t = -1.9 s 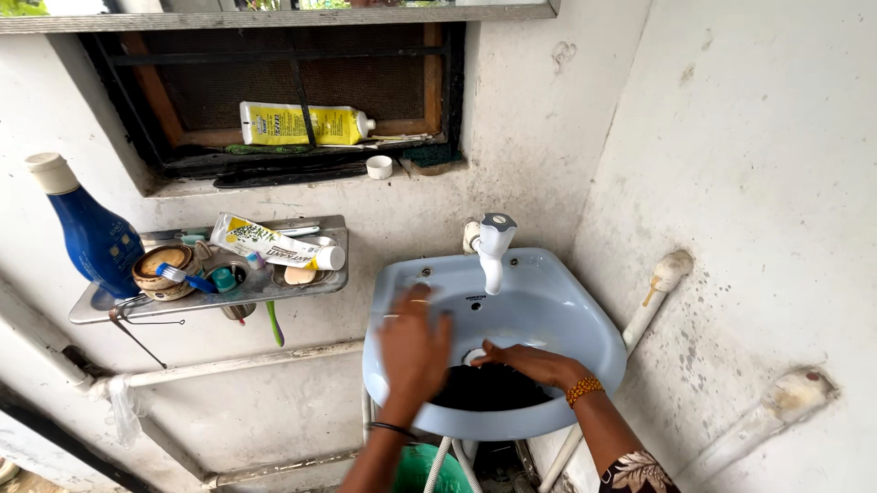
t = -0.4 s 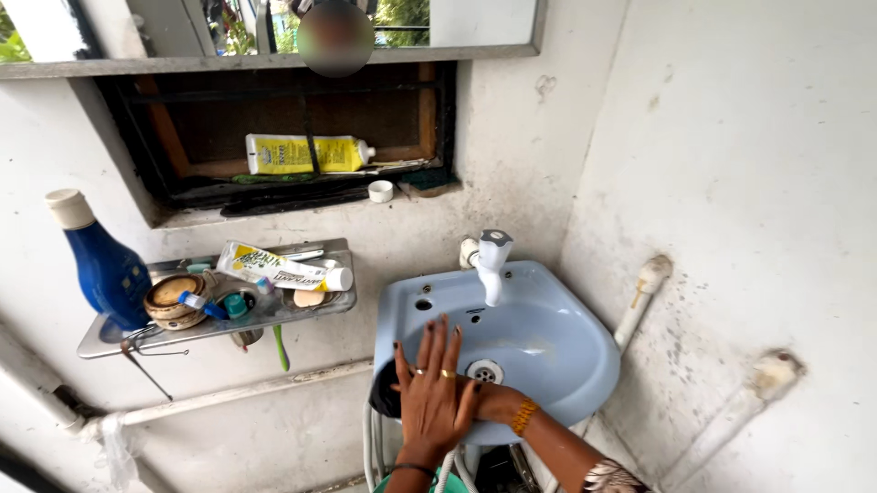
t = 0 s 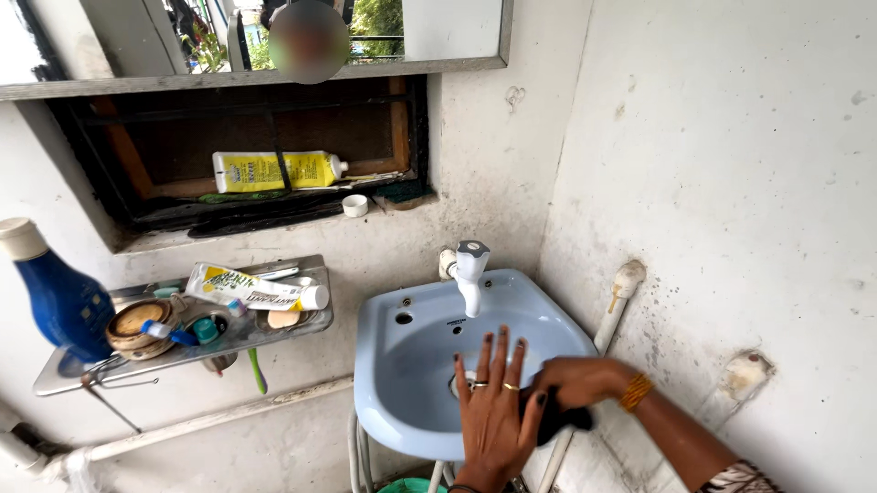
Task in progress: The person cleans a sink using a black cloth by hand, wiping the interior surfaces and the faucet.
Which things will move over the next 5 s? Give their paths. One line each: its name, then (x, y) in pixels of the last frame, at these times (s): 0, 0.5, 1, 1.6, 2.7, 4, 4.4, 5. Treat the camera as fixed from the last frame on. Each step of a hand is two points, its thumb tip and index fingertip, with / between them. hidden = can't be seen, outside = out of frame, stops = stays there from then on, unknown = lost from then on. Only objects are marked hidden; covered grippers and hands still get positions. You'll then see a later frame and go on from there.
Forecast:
black cloth: (559, 415) (517, 281) (526, 298) (553, 384) (460, 308) (524, 393) (528, 288) (546, 310)
left hand: (539, 394)/(518, 341) (525, 370)/(496, 331) (512, 382)/(488, 339) (487, 370)/(470, 348) (443, 361)/(413, 338) (457, 371)/(432, 327) (460, 370)/(437, 361) (460, 369)/(436, 366)
right hand: (557, 407)/(539, 412) (499, 291)/(484, 265) (516, 322)/(519, 289) (521, 394)/(544, 394) (468, 332)/(456, 305) (543, 400)/(524, 409) (496, 297)/(495, 267) (512, 316)/(523, 285)

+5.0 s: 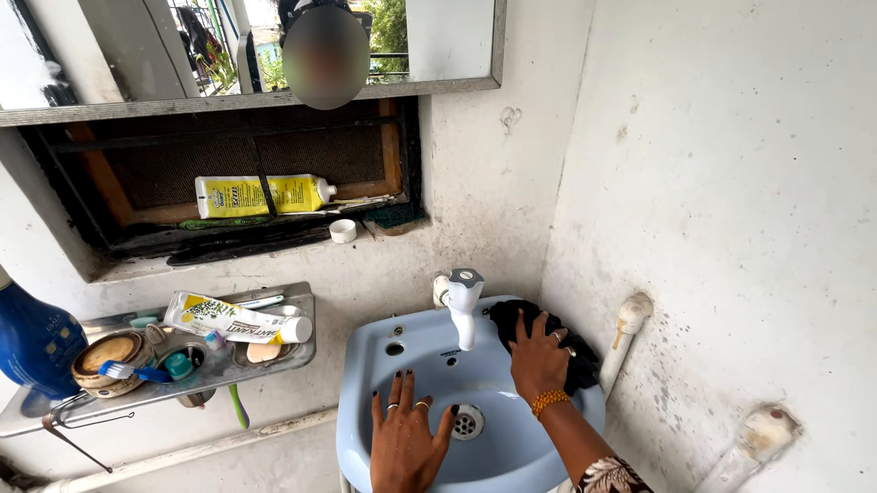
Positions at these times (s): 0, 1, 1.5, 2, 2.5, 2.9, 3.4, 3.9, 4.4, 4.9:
black cloth: (548, 340) (528, 470) (444, 471) (590, 451) outside outside (361, 456) (361, 355) (364, 446) (485, 417)
left hand: (450, 409)/(426, 403) (438, 405)/(432, 422) (430, 400)/(434, 406) (446, 406)/(442, 427) (375, 430)/(393, 423) (284, 448)/(305, 429) (308, 435)/(327, 415) (278, 455)/(307, 440) (304, 439)/(315, 427) (384, 404)/(365, 383)
right hand: (512, 345)/(523, 311) (462, 444)/(470, 453) outside/(439, 467) (582, 437)/(592, 428) (421, 483)/(392, 453) outside outside/(348, 468) (328, 398)/(335, 383) outside/(366, 484) (514, 430)/(496, 403)

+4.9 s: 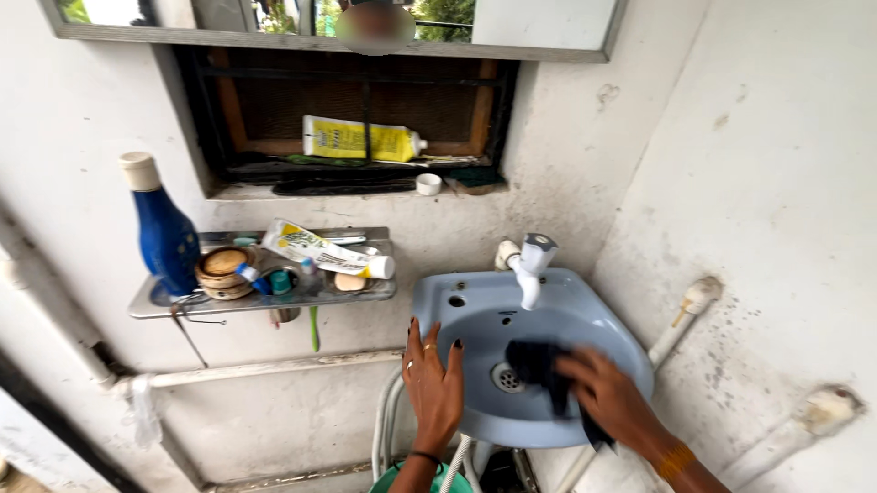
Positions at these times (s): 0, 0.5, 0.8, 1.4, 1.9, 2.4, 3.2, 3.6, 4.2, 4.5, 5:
black cloth: (545, 373) (516, 293) (562, 330) (520, 300) (556, 291) (573, 285) (531, 313) (478, 285) (429, 336) (470, 394) (582, 278)
left hand: (458, 346)/(438, 327) (484, 333)/(463, 322) (506, 326)/(480, 299) (534, 287)/(499, 234) (533, 297)/(511, 247) (543, 300)/(512, 257) (490, 319)/(479, 285) (453, 294)/(447, 280) (453, 290)/(457, 269) (473, 298)/(479, 283) (495, 331)/(498, 324)
right hand: (572, 388)/(558, 362) (527, 313)/(518, 290) (572, 333)/(551, 318) (523, 283)/(510, 273) (539, 291)/(531, 267) (553, 292)/(570, 266) (528, 328)/(520, 292) (472, 305)/(475, 267) (447, 352)/(445, 323) (504, 414)/(496, 414) (578, 300)/(570, 269)

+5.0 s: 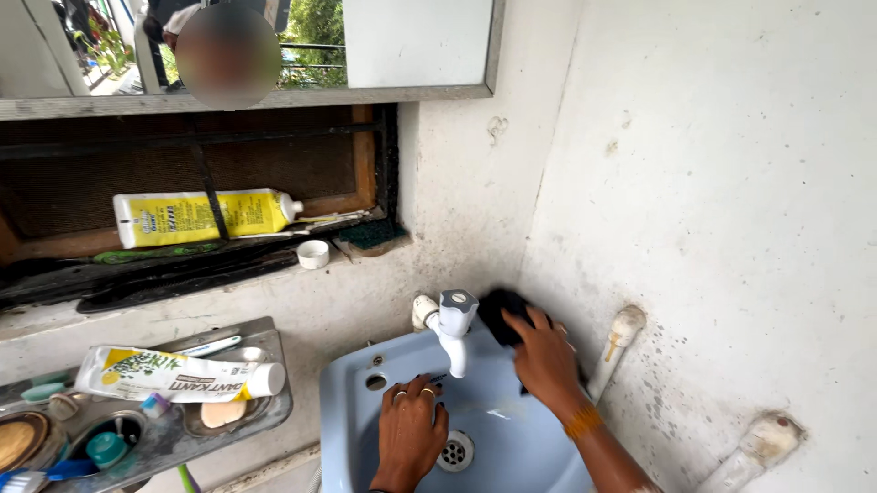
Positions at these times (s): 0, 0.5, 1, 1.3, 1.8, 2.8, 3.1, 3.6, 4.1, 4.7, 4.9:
black cloth: (518, 322) (518, 331) (577, 415) (570, 448) (453, 442) (503, 459) (504, 469) (425, 460) (533, 380) (439, 416) (414, 452)
left hand: (437, 409)/(437, 397) (441, 426)/(442, 415) (443, 445)/(435, 443) (447, 459)/(433, 455) (445, 414)/(428, 391) (495, 484)/(515, 452) (486, 470)/(495, 439) (464, 451)/(468, 419) (551, 430)/(549, 394) (446, 432)/(448, 425) (419, 465)/(413, 460)
right hand: (519, 348)/(503, 314) (490, 360)/(504, 325) (535, 450)/(556, 438) (500, 455)/(530, 464) (473, 428)/(460, 384) (508, 407)/(505, 384) (506, 414)/(504, 387) (501, 421)/(500, 394) (535, 377)/(538, 351) (514, 405)/(509, 392) (513, 409)/(509, 399)

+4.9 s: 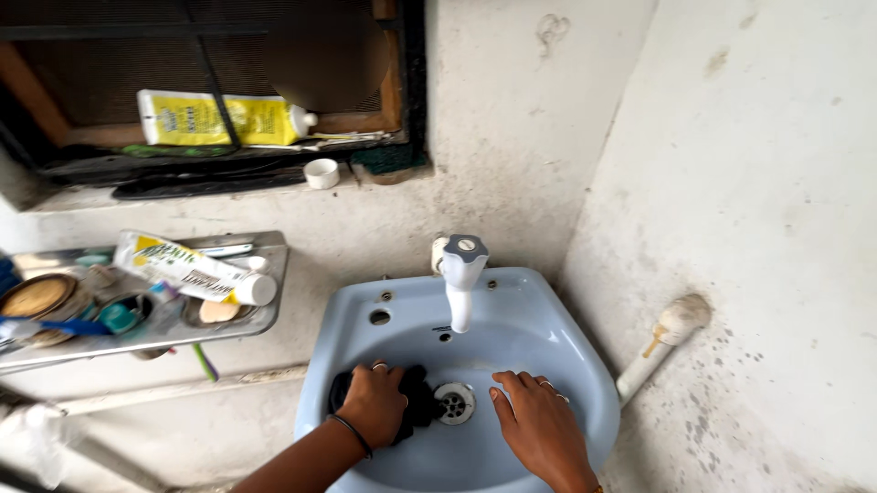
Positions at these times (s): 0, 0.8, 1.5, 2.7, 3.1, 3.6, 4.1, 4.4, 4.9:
black cloth: (395, 403) (400, 448) (454, 402) (493, 447) (486, 441) (482, 444) (472, 359) (469, 366) (473, 371)
left hand: (391, 417)/(390, 410) (397, 434)/(386, 434) (458, 429)/(471, 415) (504, 456)/(508, 414) (415, 420)/(409, 393) (452, 465)/(435, 393) (440, 366)/(448, 336) (433, 366)/(441, 339) (443, 363)/(446, 337)
right hand: (495, 392)/(500, 380) (505, 385)/(509, 372) (511, 379)/(512, 363) (495, 383)/(488, 379) (484, 324)/(500, 286) (423, 266)/(452, 248) (453, 269)/(479, 229) (428, 267)/(453, 238) (448, 268)/(453, 243)

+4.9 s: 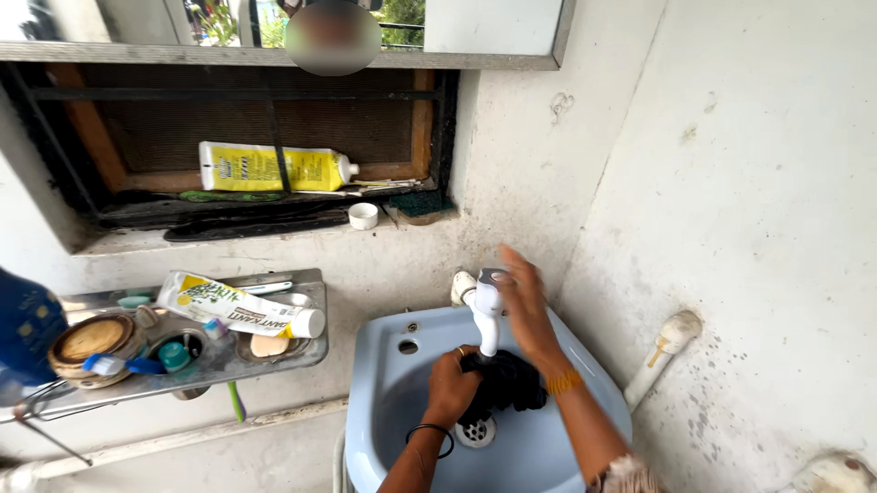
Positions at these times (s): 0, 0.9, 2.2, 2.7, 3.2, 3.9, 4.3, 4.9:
black cloth: (506, 383) (485, 372) (483, 371) (478, 380) (483, 372) (479, 371) (477, 367) (475, 357)
left hand: (482, 377)/(480, 354) (470, 343)/(501, 348) (465, 336)/(485, 344) (466, 331)/(490, 345) (471, 342)/(477, 342) (462, 339)/(472, 357) stops
right hand: (497, 289)/(496, 268) (512, 332)/(493, 351) (500, 334)/(486, 344) (499, 325)/(488, 338) (497, 328)/(477, 341) (493, 332)/(478, 352) (503, 325)/(494, 338) (494, 333)/(477, 351)

